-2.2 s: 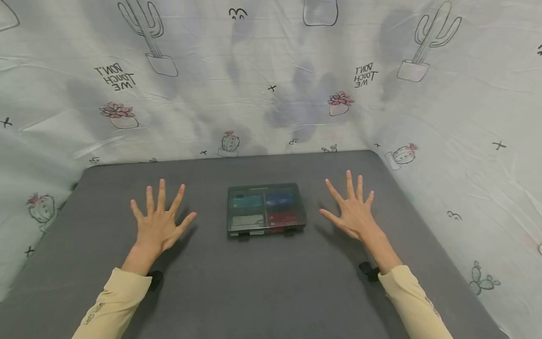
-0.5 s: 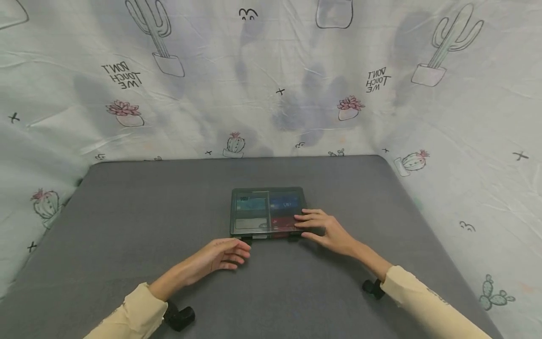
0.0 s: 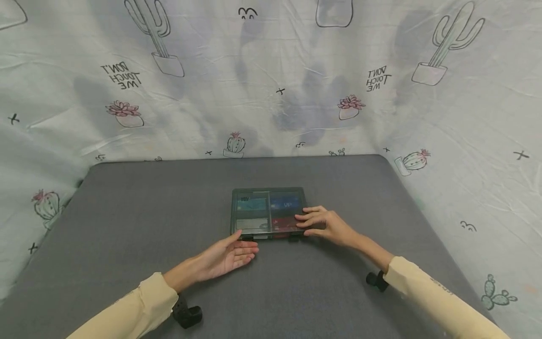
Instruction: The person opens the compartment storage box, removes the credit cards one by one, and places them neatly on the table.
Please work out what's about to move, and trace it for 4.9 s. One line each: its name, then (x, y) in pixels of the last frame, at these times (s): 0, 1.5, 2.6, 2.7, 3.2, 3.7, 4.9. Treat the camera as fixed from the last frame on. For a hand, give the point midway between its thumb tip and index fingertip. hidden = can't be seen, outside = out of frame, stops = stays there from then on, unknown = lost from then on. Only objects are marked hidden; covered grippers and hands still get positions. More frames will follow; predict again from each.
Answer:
left hand: (245, 239) (251, 248) (297, 232) (301, 232) (304, 238) (292, 264) (229, 222)
right hand: (299, 232) (300, 233) (301, 230) (302, 230) (302, 230) (299, 237) (308, 224)

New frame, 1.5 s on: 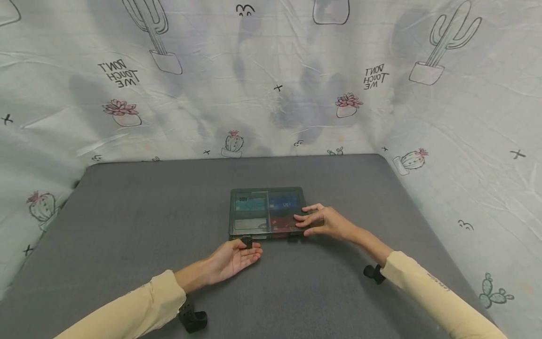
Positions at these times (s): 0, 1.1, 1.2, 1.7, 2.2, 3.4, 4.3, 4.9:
translucent dark green compartment storage box: (268, 213) (269, 211) (269, 210) (269, 210) (266, 216) (266, 212) (266, 207) (265, 196)
left hand: (249, 247) (295, 231) (299, 231) (303, 237) (290, 263) (226, 221) (225, 178) (226, 155)
right hand: (298, 232) (300, 229) (300, 229) (300, 229) (297, 236) (306, 222) (303, 233) (301, 236)

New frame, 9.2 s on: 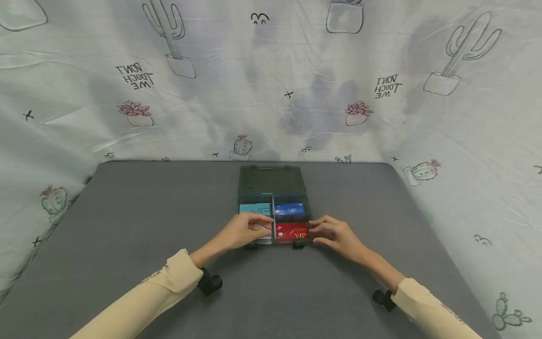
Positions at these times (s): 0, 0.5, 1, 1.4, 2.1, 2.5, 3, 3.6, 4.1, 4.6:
left hand: (270, 230) (284, 229) (285, 226) (285, 229) (279, 234) (282, 222) (287, 210) (292, 222) (278, 225) (270, 222)

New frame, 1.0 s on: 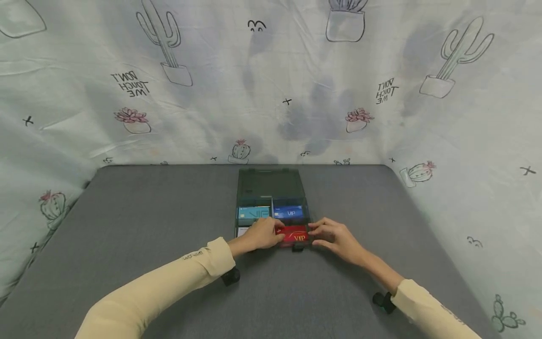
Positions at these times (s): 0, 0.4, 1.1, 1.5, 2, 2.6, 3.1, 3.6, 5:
red VIP card: (291, 234) (292, 235) (291, 237) (292, 235) (293, 231) (294, 231) (285, 232) (280, 233) (227, 218)
left hand: (282, 234) (282, 237) (276, 243) (279, 231) (284, 219) (289, 231) (275, 233) (267, 231) (210, 220)

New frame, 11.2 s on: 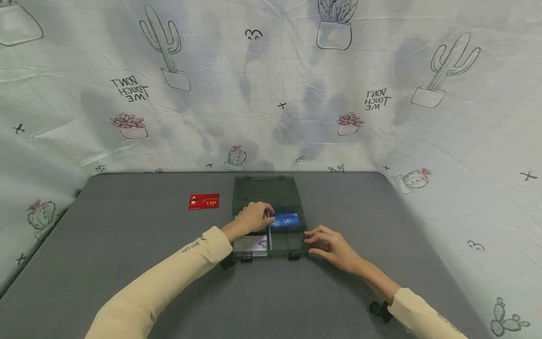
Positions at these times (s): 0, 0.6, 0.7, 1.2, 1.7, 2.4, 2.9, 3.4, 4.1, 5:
dark blue VIP card: (285, 220) (286, 221) (286, 220) (288, 212) (288, 214) (290, 213) (292, 213) (288, 213) (276, 206) (231, 225)
left hand: (272, 219) (272, 223) (271, 226) (274, 218) (276, 217) (278, 215) (287, 208) (282, 210) (263, 205) (215, 225)
right hand: (305, 251) (305, 252) (305, 251) (307, 240) (306, 240) (307, 245) (305, 247) (304, 250) (304, 247) (305, 253)

